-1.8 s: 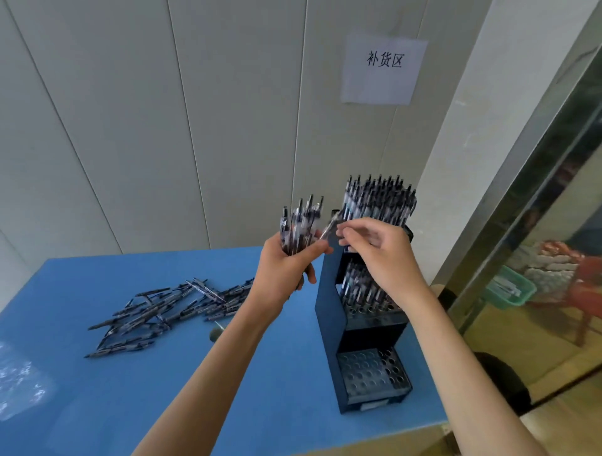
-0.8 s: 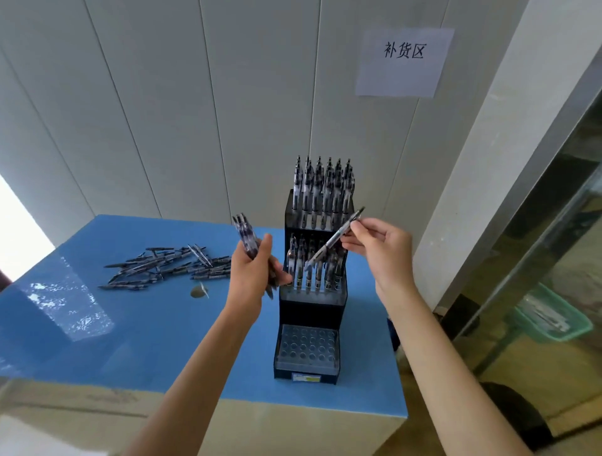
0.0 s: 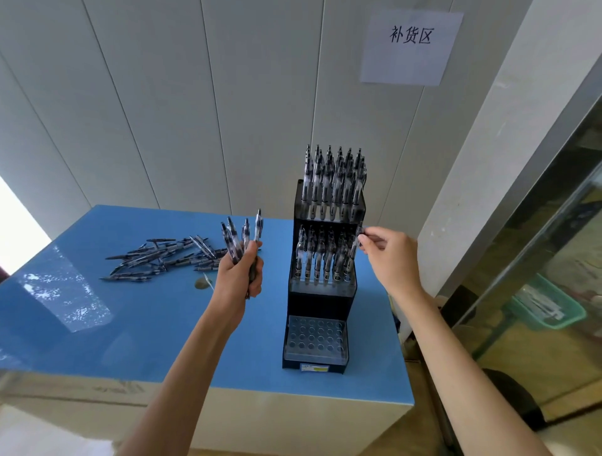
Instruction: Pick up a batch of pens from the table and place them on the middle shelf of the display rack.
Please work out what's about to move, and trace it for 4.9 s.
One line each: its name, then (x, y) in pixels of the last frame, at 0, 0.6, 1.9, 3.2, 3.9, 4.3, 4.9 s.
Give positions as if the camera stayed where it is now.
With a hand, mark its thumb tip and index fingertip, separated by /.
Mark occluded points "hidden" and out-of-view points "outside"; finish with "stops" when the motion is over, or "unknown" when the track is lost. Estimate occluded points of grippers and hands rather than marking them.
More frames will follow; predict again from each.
bunch of black gel pens: (242, 244) (254, 242) (267, 248) (234, 245) (251, 247) (269, 249) (252, 243)
black gel pen: hidden hidden (299, 243) (301, 252) (300, 262) hidden hidden
black gel pen: hidden hidden hidden hidden hidden (296, 243) (322, 243)
left hand: (254, 243)/(264, 251) (266, 245)/(276, 252) (285, 254)/(286, 256) (238, 249)/(252, 255) (255, 253)/(268, 258) (292, 258)/(290, 258) (257, 249)/(267, 250)
right hand: (362, 237)/(359, 234) (358, 245)/(354, 242) (310, 233)/(306, 235) (308, 234)/(305, 239) (305, 250)/(310, 265) (305, 232)/(304, 235) (334, 230)/(331, 229)

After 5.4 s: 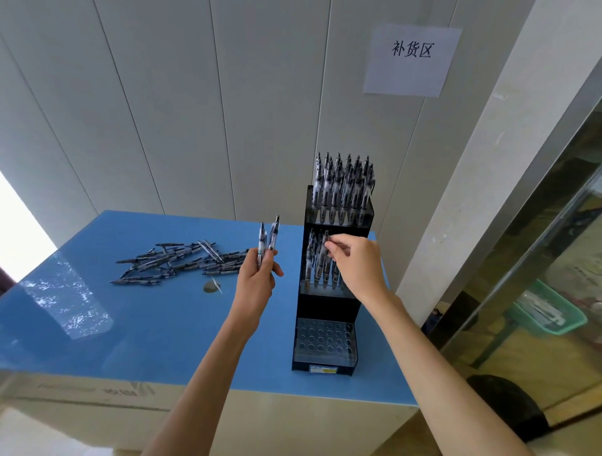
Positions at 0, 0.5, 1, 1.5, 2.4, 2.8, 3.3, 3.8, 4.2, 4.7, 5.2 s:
black gel pen: hidden hidden (309, 241) (330, 245) (331, 264) (329, 268) hidden hidden hidden hidden hidden
black gel pen: hidden hidden (282, 245) (283, 246) (285, 240) (296, 240) (327, 243) (346, 252) (339, 265) hidden hidden
left hand: (267, 252)/(277, 255) (274, 252)/(286, 258) (302, 250)/(301, 256) (288, 248)/(292, 259) (283, 246)/(290, 255) (292, 246)/(297, 255) (321, 249)/(321, 250) (299, 253)/(291, 240) (295, 255)/(288, 244) (248, 252)/(236, 236) (102, 282)/(89, 259)
right hand: (328, 242)/(326, 242) (323, 257)/(325, 265) (326, 239)/(325, 240) (349, 231)/(345, 230) (336, 256)/(334, 258) (334, 259)/(334, 259) (343, 236)/(338, 234) (354, 239)/(351, 235) (343, 259)/(342, 255) (296, 226)/(294, 218) (164, 263)/(169, 247)

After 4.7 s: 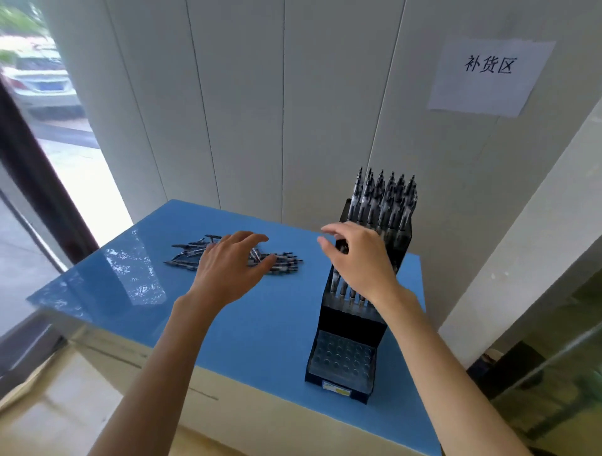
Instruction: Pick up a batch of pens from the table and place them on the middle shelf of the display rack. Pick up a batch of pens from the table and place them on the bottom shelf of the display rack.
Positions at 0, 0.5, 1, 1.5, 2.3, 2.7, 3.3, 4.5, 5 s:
bunch of black gel pens: hidden hidden (194, 257) (194, 257) (199, 252) (201, 255) (188, 248) (168, 229) (147, 226)
left hand: (274, 254)/(266, 238) (148, 260)/(143, 238) (85, 257)/(89, 241) (131, 234)/(137, 224) (195, 258)/(196, 250) (198, 259)/(191, 259) (184, 252)/(179, 250) (172, 236)/(157, 237) (158, 225)/(139, 230)
right hand: (322, 237)/(322, 229) (201, 252)/(208, 238) (156, 260)/(166, 250) (182, 245)/(191, 240) (206, 260)/(215, 259) (210, 266)/(215, 265) (208, 267)/(212, 266) (191, 253)/(193, 252) (184, 248)/(187, 248)

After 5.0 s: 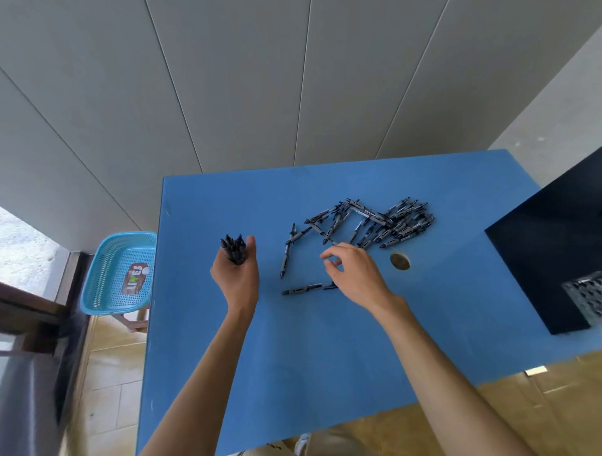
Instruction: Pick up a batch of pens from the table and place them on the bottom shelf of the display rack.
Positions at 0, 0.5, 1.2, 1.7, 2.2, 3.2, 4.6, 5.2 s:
bunch of black gel pens: (235, 251) (245, 251) (340, 232) (542, 289) outside outside outside outside
left hand: (253, 241)/(236, 265) (252, 245)/(247, 260) (355, 243)/(348, 250) (558, 315)/(544, 316) outside outside outside outside
right hand: (328, 259)/(322, 257) (342, 263)/(336, 259) (432, 277)/(424, 270) outside outside outside outside outside

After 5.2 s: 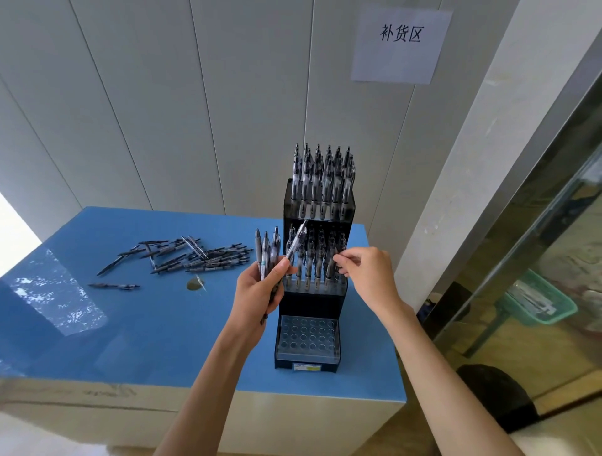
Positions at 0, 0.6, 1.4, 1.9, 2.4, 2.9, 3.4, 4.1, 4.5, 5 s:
bunch of black gel pens: (270, 256) (287, 256) (248, 261) (253, 268) (250, 277) (256, 304) (228, 300) (230, 298) (243, 299) hidden
black gel pen: (294, 244) (319, 252) (344, 254) (342, 257) (340, 272) hidden hidden hidden hidden hidden
black gel pen: hidden hidden hidden (265, 260) (268, 267) (284, 297) (296, 298) (287, 301) (287, 311) (286, 311)
black gel pen: hidden hidden hidden hidden hidden hidden hidden (237, 289) (256, 290) (283, 300)
left hand: (282, 262)/(287, 267) (298, 262)/(299, 275) (261, 269)/(263, 273) (259, 270)/(273, 272) (258, 281)/(269, 288) (275, 307)/(279, 310) (235, 304)/(241, 308) (231, 304)/(243, 304) (247, 308)/(255, 310) (272, 313)/(273, 315)
right hand: (336, 257)/(336, 261) (334, 239)/(330, 239) (351, 240)/(349, 235) (350, 243)/(347, 241) (342, 267)/(344, 273) (292, 290)/(293, 288) (304, 284)/(305, 281) (291, 294)/(290, 289) (290, 304)/(290, 300) (298, 286)/(296, 272)

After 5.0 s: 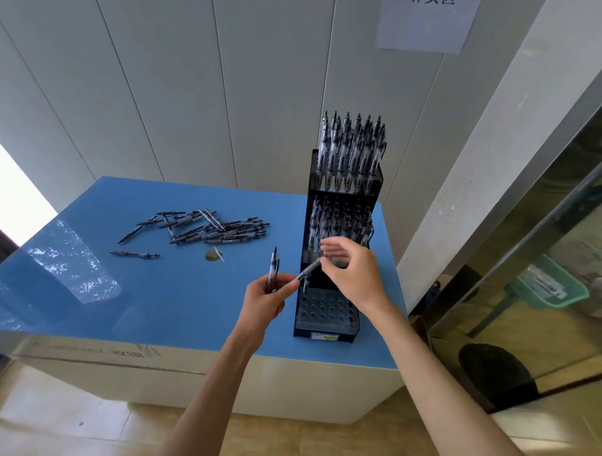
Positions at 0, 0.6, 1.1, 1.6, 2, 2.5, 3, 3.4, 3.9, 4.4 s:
black gel pen: (308, 270) (308, 277) (326, 273) (318, 279) stops
black gel pen: (273, 270) (272, 267) (262, 272) (266, 267) (271, 266) (305, 265) (328, 273) (328, 275) (326, 283) hidden
left hand: (296, 282)/(297, 285) (298, 279)/(291, 275) (267, 275)/(275, 282) (267, 272)/(275, 280) (270, 270)/(279, 277) (301, 271)/(305, 279) (299, 277)/(295, 266) (289, 276)/(283, 262) (288, 276)/(282, 262) (281, 278)/(273, 258)
right hand: (323, 257)/(321, 243) (323, 282)/(317, 277) (324, 275)/(325, 275) (316, 286)/(317, 286) (319, 283)/(323, 291) (319, 269)/(318, 266) (340, 262)/(338, 261) (335, 268)/(333, 267) (331, 282)/(330, 281) (320, 267)/(318, 260)

